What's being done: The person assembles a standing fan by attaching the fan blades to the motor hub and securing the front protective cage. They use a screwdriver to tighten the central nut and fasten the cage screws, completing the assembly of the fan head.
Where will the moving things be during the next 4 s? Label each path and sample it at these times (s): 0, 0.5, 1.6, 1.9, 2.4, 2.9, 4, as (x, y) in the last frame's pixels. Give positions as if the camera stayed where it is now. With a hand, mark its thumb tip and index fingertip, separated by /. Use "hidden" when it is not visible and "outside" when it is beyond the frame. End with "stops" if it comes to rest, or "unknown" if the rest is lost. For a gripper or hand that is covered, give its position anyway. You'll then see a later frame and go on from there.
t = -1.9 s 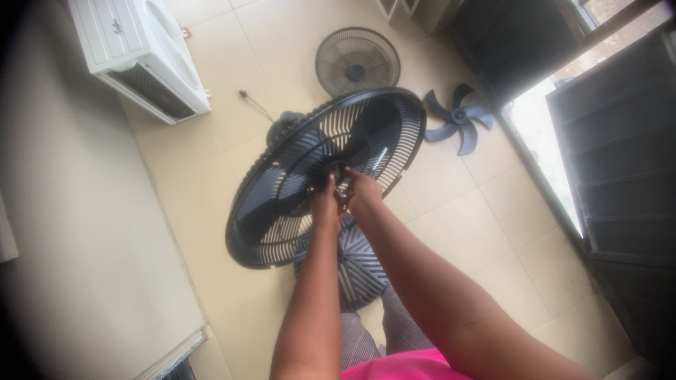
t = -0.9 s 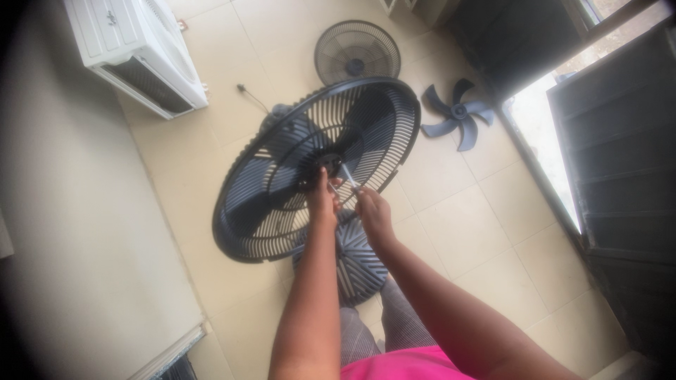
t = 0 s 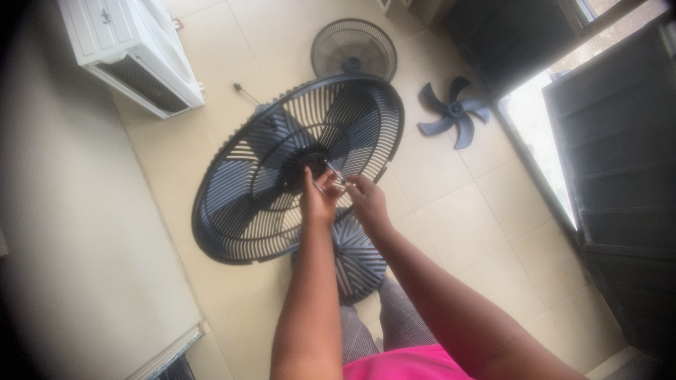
black standing fan head with rear grille: (303, 168) (307, 167) (311, 171) (310, 174) (311, 177) (320, 176) (321, 176)
small screwdriver: (340, 176) (343, 172) (347, 177) (350, 177) (342, 174) (342, 174) (352, 185)
left hand: (305, 171)/(330, 173) (309, 170)/(334, 170) (311, 172)/(336, 170) (308, 174)/(334, 174) (310, 179)/(337, 182) (318, 175)/(338, 184) (319, 180)/(336, 186)
right hand: (349, 186)/(347, 179) (352, 185)/(350, 173) (355, 186)/(356, 181) (356, 186)/(358, 180) (330, 191)/(333, 186) (326, 188)/(334, 183) (349, 196)/(348, 199)

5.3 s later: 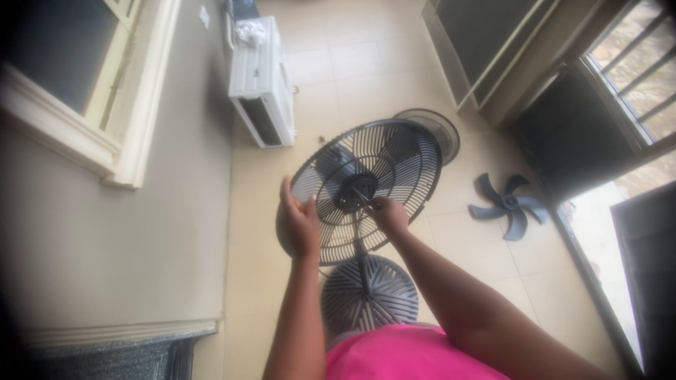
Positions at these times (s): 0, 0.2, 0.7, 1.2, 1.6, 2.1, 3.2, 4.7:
black standing fan head with rear grille: (358, 191) (362, 193) (379, 193) (380, 190) (377, 187) (376, 185) (377, 185) (364, 180)
left hand: (311, 198)/(287, 183) (300, 178)/(288, 174) (314, 168)/(309, 175) (316, 165)/(310, 172) (315, 162)/(310, 169) (314, 160)/(309, 167) (315, 162)/(309, 169) (306, 175)/(303, 182)
right hand: (365, 209)/(370, 204) (366, 209)/(371, 206) (369, 217)/(367, 221) (368, 215)/(365, 220) (365, 210)/(363, 215) (366, 210)/(360, 216) (366, 210)/(358, 216) (359, 204)/(357, 211)

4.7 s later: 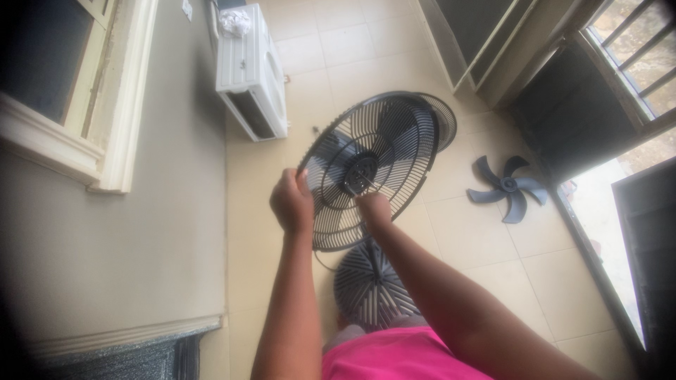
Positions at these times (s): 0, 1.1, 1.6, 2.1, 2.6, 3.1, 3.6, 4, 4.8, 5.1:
black standing fan head with rear grille: (361, 172) (359, 181) stops
small screwdriver: (356, 195) (358, 203) (355, 203) (354, 207) (357, 206) (355, 211) (352, 213) (356, 208) stops
left hand: (303, 170)/(300, 178) (291, 184)/(289, 192) (290, 187)/(287, 194) (287, 189)/(284, 194) (290, 198)/(277, 199) (330, 222)/(317, 214) (330, 221)/(317, 208) (327, 223)/(316, 207) (328, 215)/(323, 204) (328, 213)/(323, 205)
right hand: (359, 198)/(358, 205) (358, 205)/(361, 210) (357, 207)/(360, 212) (354, 211)/(357, 213) (355, 211)/(357, 211) (356, 212)/(352, 217) (356, 208)/(350, 209) (354, 207)/(355, 208) stops

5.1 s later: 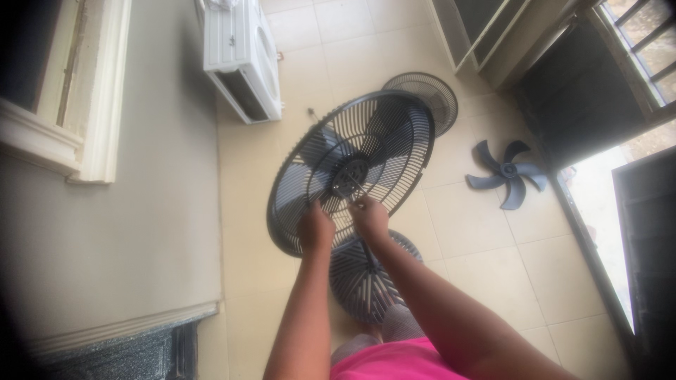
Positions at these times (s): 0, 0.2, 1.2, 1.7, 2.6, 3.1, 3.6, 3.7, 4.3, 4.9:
right hand: (353, 205)/(353, 209) (350, 204)/(348, 213) (358, 200)/(356, 202) (358, 202)/(353, 201) (361, 205)/(355, 207) (357, 207)/(357, 211) (361, 201)/(355, 194) (360, 202)/(357, 195) (356, 203)/(349, 209) (360, 202)/(360, 199)

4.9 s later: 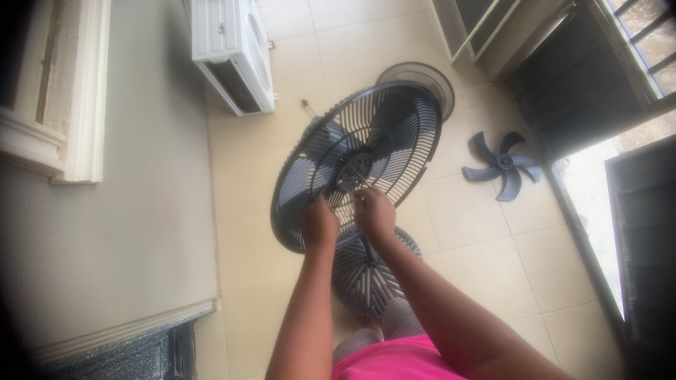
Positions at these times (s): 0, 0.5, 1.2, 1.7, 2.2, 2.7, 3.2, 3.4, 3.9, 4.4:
small screwdriver: (357, 196) (358, 196) (359, 201) (361, 180) (354, 177) (360, 189) (371, 206) (381, 207) (404, 183) (380, 188)
left hand: (325, 205)/(322, 199) (325, 206)/(321, 200) (328, 205)/(323, 199) (329, 209)/(325, 200) (328, 212)/(325, 206) (334, 216)/(321, 204) (336, 210)/(345, 210) (335, 202)/(342, 199) (299, 196)/(312, 203) (294, 199)/(309, 207)
right hand: (357, 198)/(356, 195) (357, 201)/(358, 199) (359, 207)/(361, 201) (349, 187)/(349, 189) (344, 192)/(345, 191) (350, 202)/(351, 200) (367, 226)/(364, 216) (381, 214)/(379, 200) (403, 193)/(407, 184) (381, 195)/(382, 189)

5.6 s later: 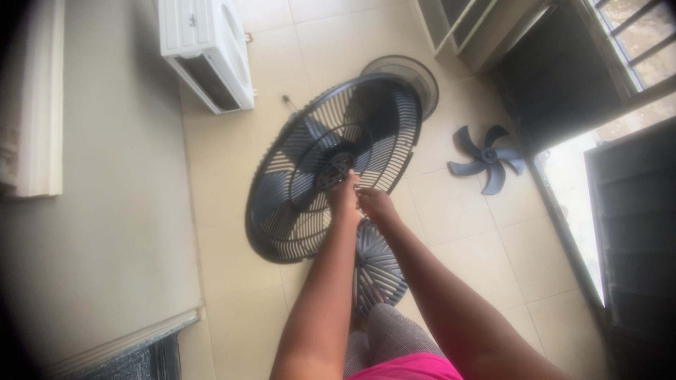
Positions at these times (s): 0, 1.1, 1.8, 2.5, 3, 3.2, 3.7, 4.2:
black standing fan head with rear grille: (335, 168) (328, 170) (327, 173) (327, 169) (325, 169) (324, 170) stops
small screwdriver: (359, 193) (345, 197) (348, 207) (351, 196) (348, 208) (352, 197) stops
left hand: (354, 173)/(354, 178) (347, 179)/(353, 190) (345, 182)/(349, 191) (347, 178)/(352, 189) (345, 179)/(351, 191) (344, 180)/(350, 192) (331, 210)/(333, 214) (316, 250)/(318, 259)
right hand: (361, 199)/(357, 195) (348, 203)/(345, 205) (353, 198)/(348, 207) (355, 197)/(358, 199) (353, 201)/(348, 206) (351, 204)/(354, 198) stops

